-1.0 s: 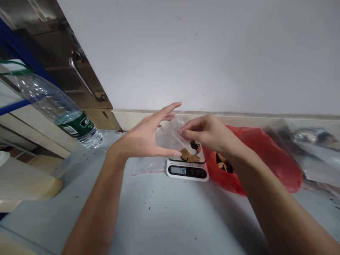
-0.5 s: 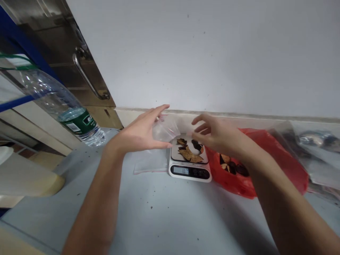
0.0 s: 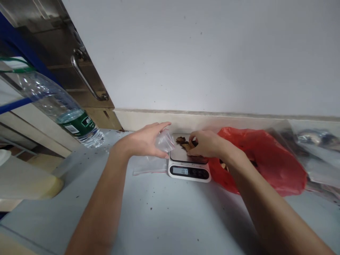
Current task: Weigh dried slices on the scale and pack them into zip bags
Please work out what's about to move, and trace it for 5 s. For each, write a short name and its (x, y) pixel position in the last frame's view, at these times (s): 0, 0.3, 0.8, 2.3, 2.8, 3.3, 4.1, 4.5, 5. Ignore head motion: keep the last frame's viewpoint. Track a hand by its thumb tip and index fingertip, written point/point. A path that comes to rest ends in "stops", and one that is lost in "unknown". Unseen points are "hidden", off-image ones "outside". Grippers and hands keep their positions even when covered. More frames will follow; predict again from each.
clear zip bag: (165, 143) (168, 146) (167, 146) (163, 153) (190, 157) (216, 157) (225, 168) (206, 162) (207, 153)
bunch of dried slices: (185, 144) (187, 142) (180, 141) (150, 165) (171, 168) (216, 176) (221, 183) (203, 175) (201, 167)
left hand: (169, 158)/(170, 124) (172, 163)/(175, 129) (179, 160)/(180, 126) (176, 161)/(176, 137) (195, 160)/(204, 130) (200, 140)/(193, 136) (210, 129)/(203, 147) (193, 129)/(185, 145) (186, 125)/(180, 139)
right hand: (195, 156)/(190, 152) (198, 151)/(195, 149) (182, 145)/(172, 143) (197, 149)/(193, 148) (216, 150)/(211, 154) (224, 127)/(230, 133) (212, 139)/(218, 143) (197, 137)/(205, 141) (225, 136)/(230, 141)

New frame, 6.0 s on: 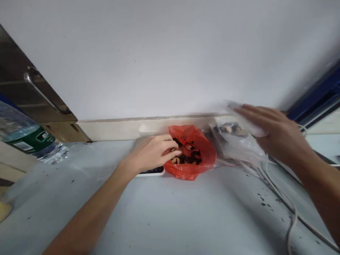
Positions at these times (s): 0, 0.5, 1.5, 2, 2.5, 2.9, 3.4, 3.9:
clear zip bag: (248, 120) (243, 126) (235, 135) stops
bunch of dried slices: hidden hidden hidden hidden hidden (176, 155) (178, 149) (144, 144)
left hand: (177, 150)/(174, 154) (173, 153)/(172, 158) (158, 148)/(160, 151) (156, 148)/(158, 153) (156, 148)/(159, 153) (155, 147)/(157, 153) (143, 146)/(144, 151) (118, 164)/(120, 155)
right hand: (244, 125)/(226, 112) (204, 135)/(196, 135) unknown

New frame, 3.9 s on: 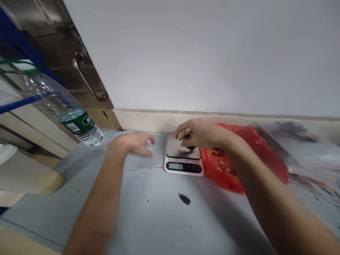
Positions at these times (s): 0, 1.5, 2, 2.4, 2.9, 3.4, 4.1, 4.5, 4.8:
clear zip bag: (148, 159) (148, 159) (148, 159) (148, 159) (148, 159) (148, 159) (149, 159) (147, 157) (150, 148)
bunch of dried slices: (185, 138) (184, 146) (183, 145) stops
left hand: (154, 155)/(152, 145) (159, 152)/(160, 148) (159, 152)/(158, 149) (159, 152)/(157, 148) (160, 151)/(158, 147) (161, 150)/(159, 146) (151, 167)/(151, 161) (150, 164)/(150, 164) (152, 149)/(153, 148)

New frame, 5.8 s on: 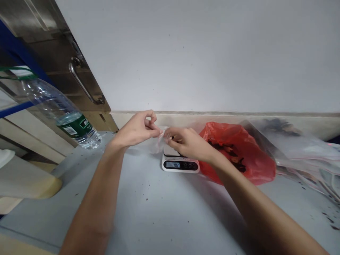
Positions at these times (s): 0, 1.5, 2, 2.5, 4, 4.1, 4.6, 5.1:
clear zip bag: (155, 144) (156, 145) (157, 146) (157, 147) (150, 141) (145, 143) (149, 146) (162, 142)
bunch of dried slices: hidden (180, 142) (180, 143) (181, 144) (142, 157) (137, 158) (138, 161) (153, 160)
left hand: (161, 133)/(151, 124) (166, 154)/(163, 137) (167, 154)/(165, 139) (167, 155)/(166, 139) (161, 148)/(160, 134) (157, 148)/(155, 135) (161, 153)/(159, 140) (173, 150)/(173, 134)
right hand: (166, 141)/(164, 144) (179, 155)/(173, 141) (184, 147)/(174, 146) (187, 143)/(174, 145) (169, 139)/(166, 130) (171, 155)/(164, 133) (175, 147)/(174, 146) (170, 131)/(166, 121)

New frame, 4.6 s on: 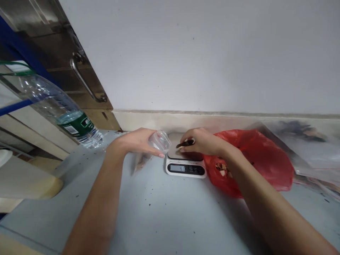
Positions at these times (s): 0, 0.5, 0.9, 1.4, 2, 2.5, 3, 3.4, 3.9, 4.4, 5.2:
clear zip bag: (152, 148) (166, 144) (180, 154) (194, 146) (196, 148) (193, 148) (187, 142) (183, 139) (270, 124) (307, 142) (307, 142)
bunch of dried slices: (141, 164) (157, 163) (177, 178) (197, 161) (198, 164) (195, 159) (187, 156) (182, 153) (281, 130) hidden hidden
left hand: (165, 156)/(163, 141) (179, 154)/(178, 136) (192, 153)/(195, 133) (196, 138)/(188, 137) (199, 131)/(191, 141) (200, 133)/(195, 146) (185, 123)/(178, 137) (190, 119)/(188, 128) (265, 115)/(264, 125) (260, 177)/(254, 163) (191, 161)/(192, 153)
right hand: (180, 149)/(178, 148) (177, 134)/(172, 122) (196, 146)/(206, 144) (209, 127)/(232, 134) (215, 137)/(220, 132) (202, 133)/(206, 143) (219, 129)/(219, 135) (223, 135)/(224, 138) outside/(306, 124) (305, 150)/(289, 129) (227, 150)/(247, 162)

